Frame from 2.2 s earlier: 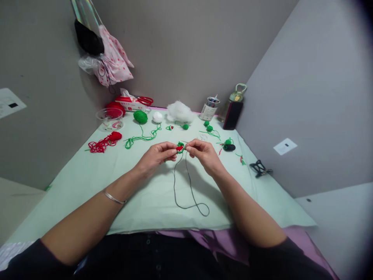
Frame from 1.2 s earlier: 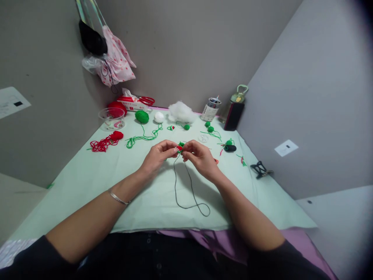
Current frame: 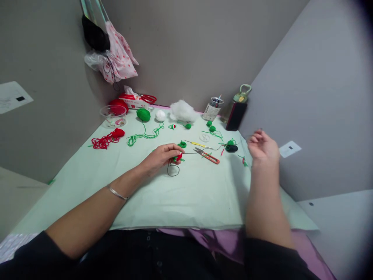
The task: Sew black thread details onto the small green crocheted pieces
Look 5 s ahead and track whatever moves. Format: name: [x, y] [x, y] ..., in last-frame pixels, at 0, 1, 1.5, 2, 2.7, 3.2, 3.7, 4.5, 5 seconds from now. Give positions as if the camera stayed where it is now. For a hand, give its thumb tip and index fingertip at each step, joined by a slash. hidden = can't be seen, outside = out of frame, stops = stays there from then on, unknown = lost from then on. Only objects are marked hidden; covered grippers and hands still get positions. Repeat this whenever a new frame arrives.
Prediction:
crocheted watermelon slice: [177, 158] [176, 156] [177, 156] [179, 156] [182, 153] [184, 149] [183, 150] [180, 150] [177, 148]
needle with black thread: hidden [206, 141] [196, 155] [193, 164] [192, 163] [191, 162] [191, 162] [193, 159] [194, 159]
left hand: [182, 151]/[183, 153] [181, 149]/[180, 150] [181, 150]/[180, 150] [180, 146]/[179, 151] [177, 143]/[175, 149] [169, 137]/[167, 135] [181, 150]/[182, 150] [180, 148]/[176, 149] [178, 146]/[175, 145]

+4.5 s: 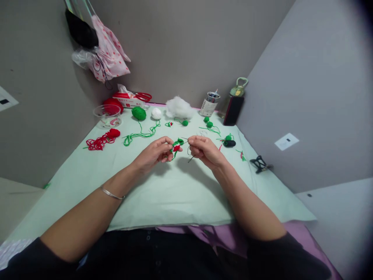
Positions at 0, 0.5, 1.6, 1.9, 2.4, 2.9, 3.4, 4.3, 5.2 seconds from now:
crocheted watermelon slice: [177, 148] [173, 146] [173, 145] [173, 146] [173, 147] [178, 148] [178, 147] [177, 148] [165, 143]
needle with black thread: [190, 156] [191, 157] [181, 158] [180, 158] [180, 158] [180, 159] [186, 158] [181, 158] [199, 136]
left hand: [176, 146]/[172, 147] [174, 144]/[171, 143] [175, 146]/[173, 145] [176, 147]/[172, 146] [174, 149]/[175, 148] [174, 149]/[178, 150] [172, 145]/[173, 137] [179, 149]/[176, 149] [167, 143]/[165, 142]
right hand: [188, 141]/[190, 145] [192, 136]/[190, 140] [183, 148]/[180, 150] [183, 149]/[179, 151] [179, 147]/[178, 151] [180, 144]/[180, 155] [185, 146]/[182, 143] [180, 146]/[178, 148] [236, 119]/[236, 122]

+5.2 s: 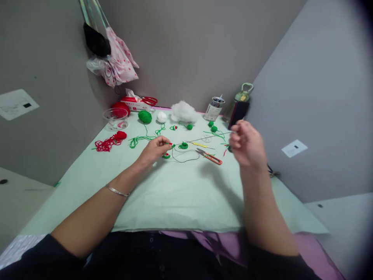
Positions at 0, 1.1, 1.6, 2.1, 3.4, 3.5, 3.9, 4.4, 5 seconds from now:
crocheted watermelon slice: [171, 145] [167, 146] [178, 150] [180, 152] [185, 156] [185, 154] [184, 155] [187, 158] [187, 155]
needle with black thread: [204, 140] [218, 137] [192, 165] stops
left hand: [173, 146]/[170, 145] [170, 148]/[168, 145] [180, 150]/[179, 148] [182, 153]/[180, 152] [183, 155]/[186, 153] [183, 154]/[185, 152] [182, 154]/[185, 152] [184, 157]/[188, 156] [186, 155]/[184, 153]
right hand: [243, 124]/[242, 127] [270, 123]/[263, 128] [208, 144]/[201, 135] [193, 150]/[190, 154] [191, 155]/[188, 157] [192, 154]/[188, 156] [194, 156]/[188, 156] [193, 156]/[189, 157] [192, 153]/[188, 153]

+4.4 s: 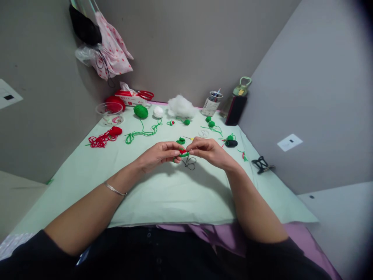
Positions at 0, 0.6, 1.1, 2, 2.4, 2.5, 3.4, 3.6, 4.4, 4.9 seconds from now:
crocheted watermelon slice: [184, 153] [183, 150] [177, 156] [172, 142] [172, 143] [169, 140] [170, 138] [171, 140] stops
needle with black thread: [189, 163] [189, 162] [185, 165] [186, 154] [179, 152] [185, 161] [177, 190] stops
orange thread snips: [206, 151] [206, 151] [206, 151] [206, 151] [204, 150] [204, 150] [202, 148] [201, 149] [184, 142] [184, 143]
left hand: [181, 153]/[185, 151] [183, 151]/[181, 148] [181, 152]/[177, 151] [174, 143]/[168, 142] [175, 144]/[168, 143] [172, 142]/[165, 141] [170, 139]/[167, 137] [172, 140]/[169, 139] stops
right hand: [190, 152]/[186, 153] [189, 148]/[185, 148] [182, 152]/[178, 155] [198, 135]/[197, 135] [182, 156]/[182, 159] [191, 167]/[191, 169] [204, 150]/[201, 150] [205, 151]/[204, 152] [183, 146]/[183, 142] [182, 146]/[182, 143]

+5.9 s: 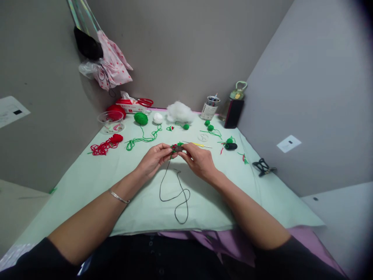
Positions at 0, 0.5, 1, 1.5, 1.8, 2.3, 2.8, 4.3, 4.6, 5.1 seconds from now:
crocheted watermelon slice: [175, 148] [176, 148] [164, 139] [165, 146] [165, 146] [165, 146] [165, 146] hidden hidden hidden
crocheted watermelon slice: [170, 128] [170, 128] [170, 128] [170, 128] [170, 128] [172, 127] hidden [177, 153] [178, 154] [180, 152]
needle with black thread: [178, 196] [178, 196] [178, 196] [178, 195] [179, 192] [183, 176] [189, 169] [176, 175] stops
orange thread snips: [182, 150] [184, 147] [204, 142] [214, 153] stops
left hand: [174, 149]/[171, 149] [175, 148]/[173, 150] [163, 141]/[161, 141] [163, 143]/[161, 142] [157, 139]/[156, 138] [172, 126]/[172, 127] [175, 129]/[174, 129] [179, 150]/[175, 154] [177, 152]/[174, 155] [168, 139]/[167, 150]
right hand: [180, 152]/[181, 150] [183, 149]/[183, 152] [200, 143]/[200, 142] [177, 170]/[175, 172] [179, 165]/[178, 166] [193, 141]/[188, 142] [193, 140]/[187, 143] [182, 154]/[180, 155] [182, 154]/[181, 155] [183, 150]/[184, 151]

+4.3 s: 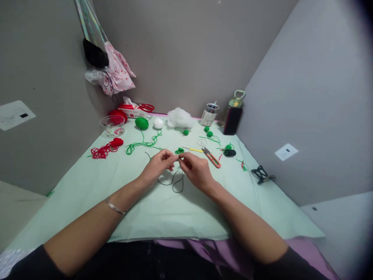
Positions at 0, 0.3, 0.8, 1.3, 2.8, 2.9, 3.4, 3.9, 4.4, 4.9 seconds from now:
left hand: [177, 155]/[174, 159] [176, 157]/[173, 160] [167, 145]/[166, 155] [177, 158]/[176, 156] [173, 157]/[173, 157] [174, 158]/[174, 158] [175, 158]/[177, 158] [176, 157]/[176, 157] [175, 156]/[176, 156] [177, 160]/[178, 159]

